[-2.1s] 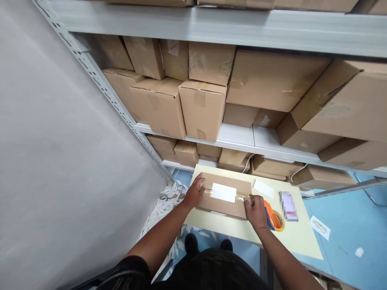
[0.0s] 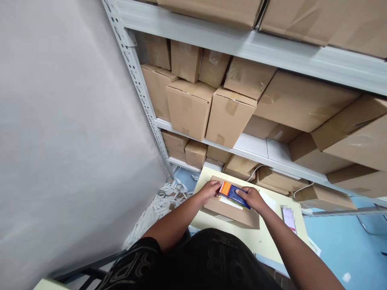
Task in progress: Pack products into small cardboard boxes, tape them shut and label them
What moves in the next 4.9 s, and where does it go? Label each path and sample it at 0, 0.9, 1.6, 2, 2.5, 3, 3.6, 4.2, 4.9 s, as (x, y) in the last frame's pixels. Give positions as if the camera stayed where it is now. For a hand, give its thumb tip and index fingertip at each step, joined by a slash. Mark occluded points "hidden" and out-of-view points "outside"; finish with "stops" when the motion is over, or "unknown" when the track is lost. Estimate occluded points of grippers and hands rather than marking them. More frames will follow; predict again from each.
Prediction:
orange and blue tape dispenser: (234, 194) (233, 196) (236, 195) (278, 210) (277, 215) (274, 231) (272, 222) (272, 222) (283, 237)
left hand: (224, 183)/(223, 188) (205, 188)/(207, 190) (216, 185)/(213, 174) (216, 183)/(212, 173) (217, 184)/(213, 173) (216, 182)/(213, 173) (213, 208)/(210, 191) (212, 184)/(208, 189) (282, 220)/(274, 220)
right hand: (236, 191)/(241, 199) (232, 190)/(240, 199) (233, 190)/(239, 194) (274, 204)/(284, 213) (271, 209)/(280, 216) (276, 223)/(276, 236) (250, 231)/(254, 212) (260, 207)/(256, 210) (283, 248)/(281, 247)

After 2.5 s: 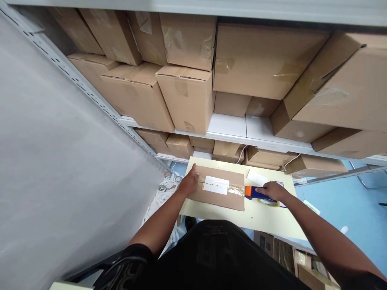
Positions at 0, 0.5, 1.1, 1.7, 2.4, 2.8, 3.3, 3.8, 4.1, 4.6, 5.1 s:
orange and blue tape dispenser: (261, 194) (260, 209) (258, 201) (258, 201) (267, 214) (274, 228) (270, 236) (239, 239) (236, 235) (244, 204) (248, 218)
left hand: (199, 174)/(195, 164) (197, 172)/(194, 163) (195, 198)/(193, 182) (195, 174)/(193, 180) (262, 200)/(256, 200) (277, 211)/(263, 214) (265, 196)/(256, 200) (246, 199)/(247, 194) (237, 178)/(233, 170) (198, 230)/(207, 204) (221, 221)/(220, 198)
right hand: (256, 188)/(266, 194) (264, 200)/(264, 212) (237, 213)/(240, 195) (246, 189)/(243, 191) (268, 223)/(267, 222) (276, 232)/(276, 240) (274, 234)/(270, 245) (244, 228)/(235, 232) (241, 226)/(233, 228) (248, 198)/(241, 202) (250, 210)/(243, 214)

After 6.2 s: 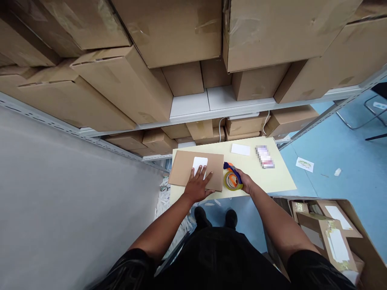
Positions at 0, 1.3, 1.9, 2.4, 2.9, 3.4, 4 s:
small cardboard box: (197, 171) (206, 165) (195, 174) stops
orange and blue tape dispenser: (233, 177) (235, 214) (232, 184) (245, 204) (235, 206) (251, 211) (240, 165)
left hand: (213, 191)/(212, 172) (223, 188)/(213, 167) (216, 195)/(215, 172) (216, 199)/(216, 175) stops
right hand: (236, 169)/(232, 174) (238, 203)/(233, 208) (234, 177)/(232, 183) (248, 193)/(243, 200) (225, 190)/(228, 195) (248, 200)/(250, 213) (246, 157)/(241, 162)

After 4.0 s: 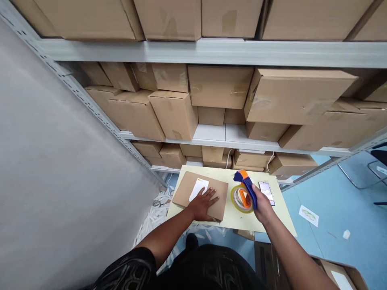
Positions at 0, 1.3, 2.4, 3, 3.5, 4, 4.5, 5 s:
small cardboard box: (200, 195) (200, 195) (209, 193) (210, 189) stops
orange and blue tape dispenser: (244, 192) (216, 131) stops
stack of white labels: (245, 180) (245, 180) (245, 180) (245, 180) (245, 180) (245, 180) (247, 180) (253, 178)
left hand: (215, 223)/(219, 198) (178, 194)/(180, 187) (192, 184)/(193, 179) (245, 182)/(246, 180) (241, 176)/(236, 175) (239, 177)/(236, 175) (240, 176)/(237, 174) (250, 173)/(248, 175)

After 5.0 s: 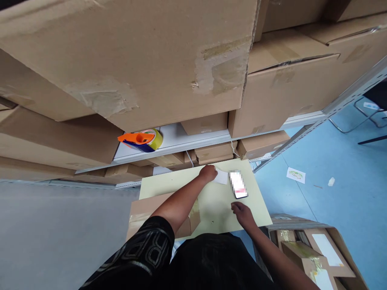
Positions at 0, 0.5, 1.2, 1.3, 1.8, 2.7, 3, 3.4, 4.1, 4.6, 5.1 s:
white shipping label: hidden (232, 180) (243, 192) (246, 193) (210, 196) (73, 286) (77, 286) (89, 274) (107, 255) (102, 257) (108, 242)
stack of white labels: (220, 176) (214, 176) (212, 175) (212, 175) (214, 177) (217, 181) stops
left hand: (215, 172)/(214, 174) (228, 180)/(231, 179) (224, 185)/(228, 174) (226, 184)/(228, 176) (184, 213)/(186, 211) outside/(86, 285) outside/(85, 289) (73, 281)/(95, 275) (105, 260)/(105, 264) (97, 263)/(98, 266) (98, 271)/(97, 276)
right hand: (233, 203)/(231, 206) (237, 175)/(235, 175) (252, 190)/(251, 192) (256, 191)/(255, 194) (219, 195)/(220, 194) (95, 286)/(52, 289) (97, 283)/(62, 281) (105, 272)/(78, 264) (114, 264)/(99, 246) (103, 257)/(108, 244) (109, 233)/(122, 232)

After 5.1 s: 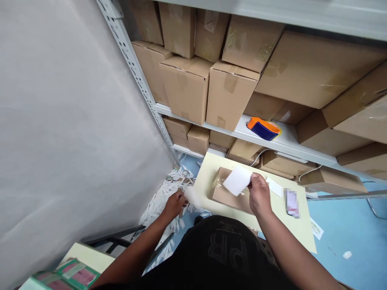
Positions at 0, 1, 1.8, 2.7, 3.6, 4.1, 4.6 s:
small cardboard box: (235, 191) (235, 191) (235, 191) (243, 199) outside outside outside
white shipping label: (237, 180) (245, 203) (239, 188) (244, 195) outside outside outside
left hand: (185, 198)/(184, 200) (232, 200)/(228, 194) (227, 185)/(229, 181) (223, 195)/(221, 188) outside outside outside
right hand: (254, 174)/(249, 179) (257, 202)/(255, 198) (253, 188)/(257, 180) unknown

